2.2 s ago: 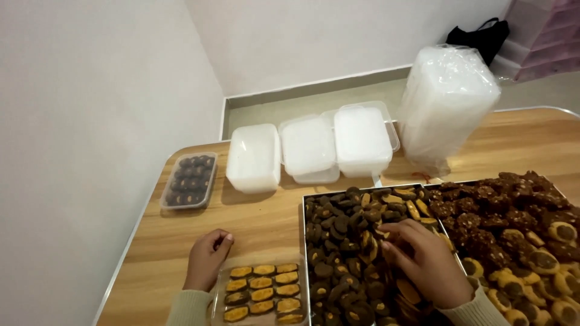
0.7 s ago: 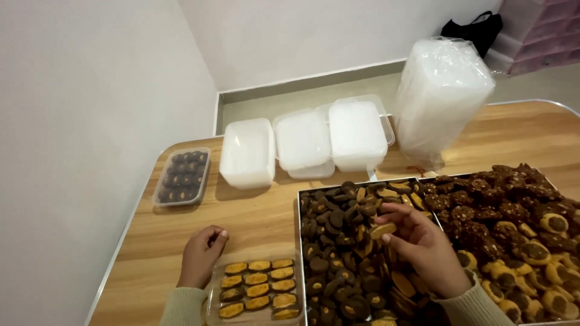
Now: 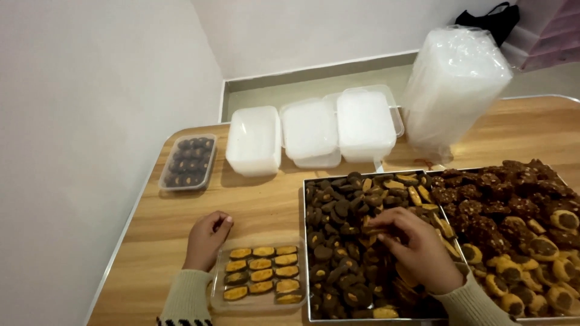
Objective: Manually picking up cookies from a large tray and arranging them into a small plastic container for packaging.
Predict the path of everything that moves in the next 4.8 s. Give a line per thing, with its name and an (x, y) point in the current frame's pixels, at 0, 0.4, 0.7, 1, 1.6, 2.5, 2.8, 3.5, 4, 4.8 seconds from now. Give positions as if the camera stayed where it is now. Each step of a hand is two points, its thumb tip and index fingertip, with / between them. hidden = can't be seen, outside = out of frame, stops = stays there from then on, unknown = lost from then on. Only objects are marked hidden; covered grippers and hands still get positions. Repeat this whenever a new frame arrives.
oblong golden and chocolate cookie: (375, 230) (378, 241) (380, 240) (380, 239) (299, 274) (263, 289) (265, 293) (263, 295) (262, 299) (262, 301)
right hand: (379, 238)/(368, 225) (378, 249)/(374, 245) (388, 249)/(385, 245) (383, 251)/(366, 217) (300, 283)/(284, 270) (267, 297)/(260, 296) (266, 285)/(263, 289) (270, 290)/(267, 296) (272, 296)/(273, 295) (286, 263)/(267, 264)

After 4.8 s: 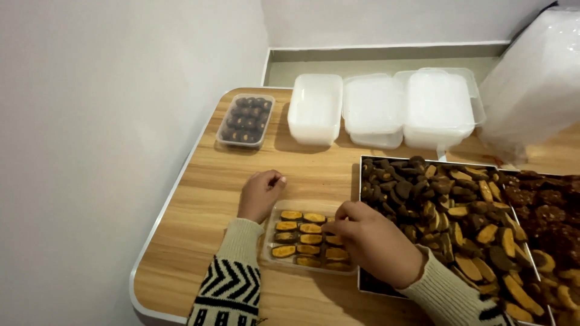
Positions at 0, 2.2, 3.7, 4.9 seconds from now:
right hand: (342, 230)/(322, 228) (432, 225)/(430, 219) (470, 226)/(453, 205) (466, 225)/(452, 210)

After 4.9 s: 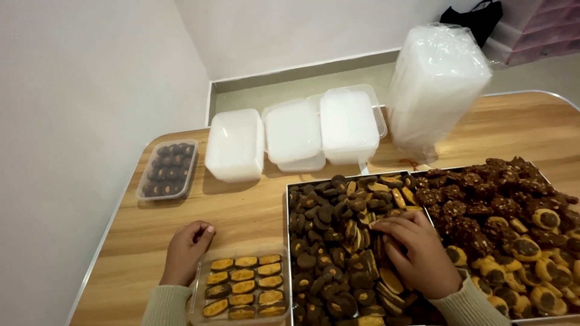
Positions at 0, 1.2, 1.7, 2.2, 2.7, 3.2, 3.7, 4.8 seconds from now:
right hand: (384, 238)/(371, 225) (382, 240)/(368, 224) (382, 238)/(379, 226) stops

